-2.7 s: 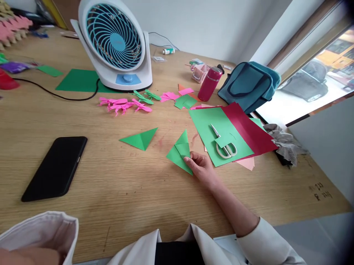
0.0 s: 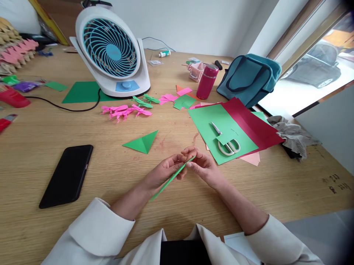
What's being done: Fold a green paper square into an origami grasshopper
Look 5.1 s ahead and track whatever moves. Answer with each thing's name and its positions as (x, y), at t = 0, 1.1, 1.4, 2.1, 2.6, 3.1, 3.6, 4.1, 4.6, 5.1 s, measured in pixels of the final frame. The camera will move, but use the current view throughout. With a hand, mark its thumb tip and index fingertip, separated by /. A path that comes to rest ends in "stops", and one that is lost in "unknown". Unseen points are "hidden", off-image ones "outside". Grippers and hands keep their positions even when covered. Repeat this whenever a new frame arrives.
folded green paper triangle: (176, 174) (184, 160) (183, 161) (183, 162) (183, 164) (182, 166) (183, 166) (182, 167) (183, 167) (184, 164)
left hand: (188, 165)/(188, 163) (181, 162)/(180, 164) (178, 162)/(178, 165) (181, 161)/(182, 159) (180, 161)/(180, 161) (180, 160)/(180, 162) (182, 160)/(180, 164) (181, 158)/(181, 162) (183, 160)/(182, 159) (186, 164)/(182, 156)

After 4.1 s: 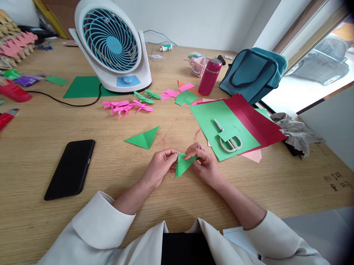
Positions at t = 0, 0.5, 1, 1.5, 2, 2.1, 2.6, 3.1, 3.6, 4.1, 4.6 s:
folded green paper triangle: (184, 163) (184, 162) (185, 160) (181, 151) (185, 149) (185, 149) (184, 149) (183, 146) (185, 148) stops
left hand: (183, 154)/(182, 157) (185, 156)/(184, 154) (187, 160)/(184, 152) (180, 152)/(177, 143) (184, 156)/(180, 162) (183, 156)/(179, 162) (186, 157)/(179, 162) (184, 154)/(177, 160) (184, 156)/(180, 161) (185, 157)/(180, 162) (181, 156)/(179, 160)
right hand: (189, 157)/(185, 161) (190, 157)/(183, 160) (190, 156)/(184, 154) (182, 159)/(186, 163) (182, 158)/(188, 163) (182, 158)/(189, 163) (182, 157)/(187, 163) (180, 162)/(186, 167) stops

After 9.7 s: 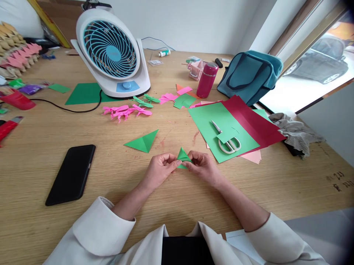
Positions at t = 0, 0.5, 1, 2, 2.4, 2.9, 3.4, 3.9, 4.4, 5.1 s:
folded green paper triangle: (183, 157) (181, 158) (180, 161) (179, 164) (178, 167) (180, 160) (185, 168) (188, 174) (180, 163) (181, 161)
left hand: (183, 163)/(177, 166) (183, 162)/(175, 166) (182, 161)/(175, 166) (182, 162)/(177, 164) (174, 153)/(170, 157) (180, 162)/(175, 167) (183, 167)/(175, 173) (185, 172)/(177, 176) (180, 161)/(173, 167) (179, 160)/(175, 168)
right hand: (182, 164)/(189, 167) (182, 164)/(187, 167) (181, 164)/(186, 168) (181, 167)/(184, 169) (179, 168)/(183, 171) (182, 162)/(185, 167) (180, 166)/(184, 166) (189, 152)/(190, 158) (182, 162)/(186, 167) (183, 161)/(189, 165)

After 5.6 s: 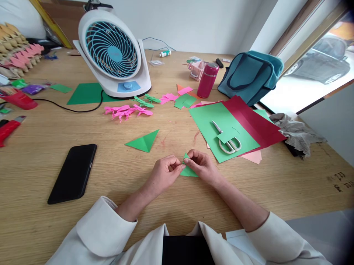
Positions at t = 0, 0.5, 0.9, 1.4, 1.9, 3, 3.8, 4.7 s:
folded green paper triangle: (188, 167) (188, 162) (189, 163) (188, 161) (180, 156) (174, 160) (181, 155) (188, 140)
left hand: (184, 165)/(179, 172) (182, 163)/(177, 171) (181, 162)/(175, 170) (180, 161)/(176, 169) (180, 160)/(176, 164) (168, 148)/(171, 153) (180, 160)/(171, 167) (161, 146)/(160, 143)
right hand: (183, 162)/(189, 163) (183, 162)/(191, 165) (184, 159)/(192, 163) (186, 157)/(191, 162) (181, 167)/(188, 171) (182, 163)/(183, 177) (182, 163)/(186, 170) (194, 148)/(196, 156)

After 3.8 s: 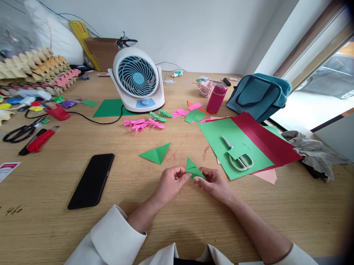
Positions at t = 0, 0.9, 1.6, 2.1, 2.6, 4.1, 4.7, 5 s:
folded green paper triangle: (192, 169) (199, 154) (217, 154) stops
folded green paper triangle: (157, 154) (157, 154) (159, 151) (184, 174) (182, 178) (188, 168) (189, 170) (190, 172)
left hand: (192, 174)/(183, 181) (173, 159)/(173, 156) (166, 151)/(165, 145) (184, 160)/(186, 158) (187, 164)/(187, 161) (193, 173)/(194, 169) (195, 177)/(193, 178) (195, 178)/(191, 178)
right hand: (194, 177)/(197, 184) (205, 163)/(207, 170) (204, 165)/(204, 175) (195, 172)/(194, 164) (194, 176)/(194, 175) (197, 177)/(195, 172) (197, 176)/(199, 177) (196, 176)/(199, 180)

